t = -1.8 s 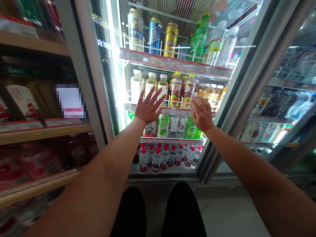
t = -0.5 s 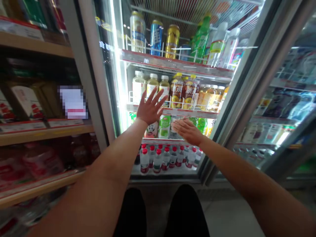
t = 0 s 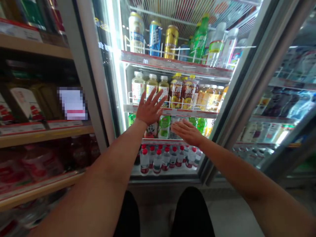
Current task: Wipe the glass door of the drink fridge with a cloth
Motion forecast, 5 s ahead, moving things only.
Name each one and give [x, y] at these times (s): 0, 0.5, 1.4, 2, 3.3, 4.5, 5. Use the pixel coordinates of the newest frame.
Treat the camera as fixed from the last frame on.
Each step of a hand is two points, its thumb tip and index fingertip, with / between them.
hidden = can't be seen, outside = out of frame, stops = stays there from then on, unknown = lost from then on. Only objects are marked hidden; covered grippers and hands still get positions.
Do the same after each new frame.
small pale wiping cloth: [177, 126] [182, 117] [196, 103] [186, 115] [187, 104] [188, 100] [193, 89]
right hand: [179, 133]/[170, 130] [182, 126]/[174, 120] [192, 111]/[189, 100] [187, 119]/[179, 110] [186, 112]/[178, 102] [187, 105]/[180, 95] [192, 98]/[188, 84]

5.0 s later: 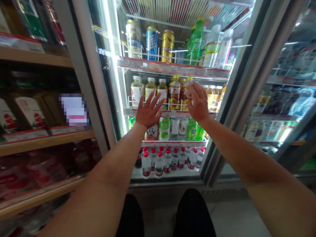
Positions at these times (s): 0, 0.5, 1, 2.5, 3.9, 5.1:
small pale wiping cloth: [191, 91] [197, 77] [201, 62] [195, 79] [158, 68] [162, 89]
left hand: [162, 110]/[166, 99] [161, 111]/[165, 99] [161, 111]/[165, 99] [161, 111]/[166, 99] [160, 111]/[165, 100] [152, 97]/[160, 86]
right hand: [190, 100]/[186, 87] [192, 84]/[193, 66] [197, 60]/[200, 50] [192, 84]/[191, 72] [161, 73]/[153, 57] [180, 97]/[181, 81]

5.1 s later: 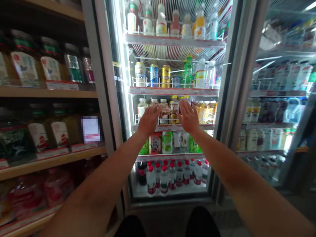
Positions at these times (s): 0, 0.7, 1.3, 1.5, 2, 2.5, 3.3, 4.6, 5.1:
small pale wiping cloth: [163, 109] [167, 113] [168, 120] [162, 94] [164, 96] [170, 105] [169, 96] [167, 106] [168, 112]
left hand: [156, 115]/[162, 107] [160, 119]/[168, 112] [161, 122]/[172, 118] [160, 105]/[166, 96] [160, 105]/[165, 95] [165, 112]/[173, 105] [164, 104]/[173, 95] [159, 115]/[172, 109] [164, 121]/[173, 115]
right hand: [179, 114]/[178, 102] [185, 121]/[188, 111] [186, 124]/[188, 114] stops

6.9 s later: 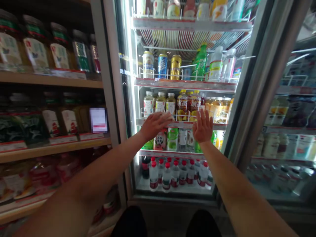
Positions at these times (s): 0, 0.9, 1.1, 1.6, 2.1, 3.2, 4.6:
small pale wiping cloth: [167, 118] [161, 122] [156, 109] [161, 103] [171, 118] [194, 96] [236, 94]
left hand: [163, 123]/[172, 120] [156, 124]/[164, 123] [153, 116]/[161, 113] [156, 111]/[165, 107] [168, 120]/[171, 106] [157, 115]/[157, 102] [157, 116]/[156, 102]
right hand: [195, 123]/[197, 112] [194, 123]/[197, 112] [194, 123]/[197, 112] [194, 123]/[196, 112] [170, 127]/[166, 115] [193, 101]/[188, 91] [231, 101]/[232, 92]

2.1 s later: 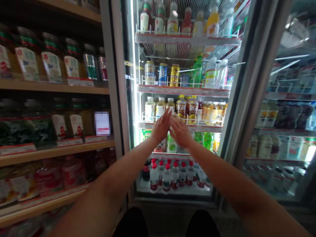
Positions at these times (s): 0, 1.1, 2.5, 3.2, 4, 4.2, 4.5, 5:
small pale wiping cloth: [171, 121] [191, 101] [229, 99] [227, 115] [189, 102] [180, 88] [169, 89] [155, 87]
left hand: [168, 122]/[171, 110] [158, 118]/[158, 107] stops
right hand: [170, 129]/[167, 119] [190, 106]/[186, 97] [225, 105]/[225, 98] [225, 115]/[227, 109] [188, 104]/[186, 98] [180, 95]/[180, 88] [169, 94]/[168, 87] [155, 89]/[153, 81]

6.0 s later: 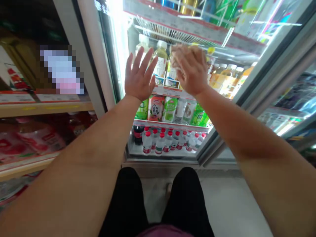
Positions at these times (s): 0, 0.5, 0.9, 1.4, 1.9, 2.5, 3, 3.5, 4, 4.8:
small pale wiping cloth: [179, 57] [181, 86] [182, 97] [206, 91] [211, 104] [210, 110] [210, 106] [196, 106] [167, 111] [176, 98]
left hand: [158, 78]/[158, 57] [156, 77]/[156, 58] [154, 78]/[159, 55] stops
right hand: [181, 63]/[176, 48] [182, 92]/[172, 79] [183, 103]/[175, 90] [202, 101]/[202, 89] [209, 109]/[209, 98] [212, 112]/[209, 103] [209, 111]/[207, 101] [194, 112]/[191, 101] [168, 116]/[161, 110] [177, 102]/[170, 91]

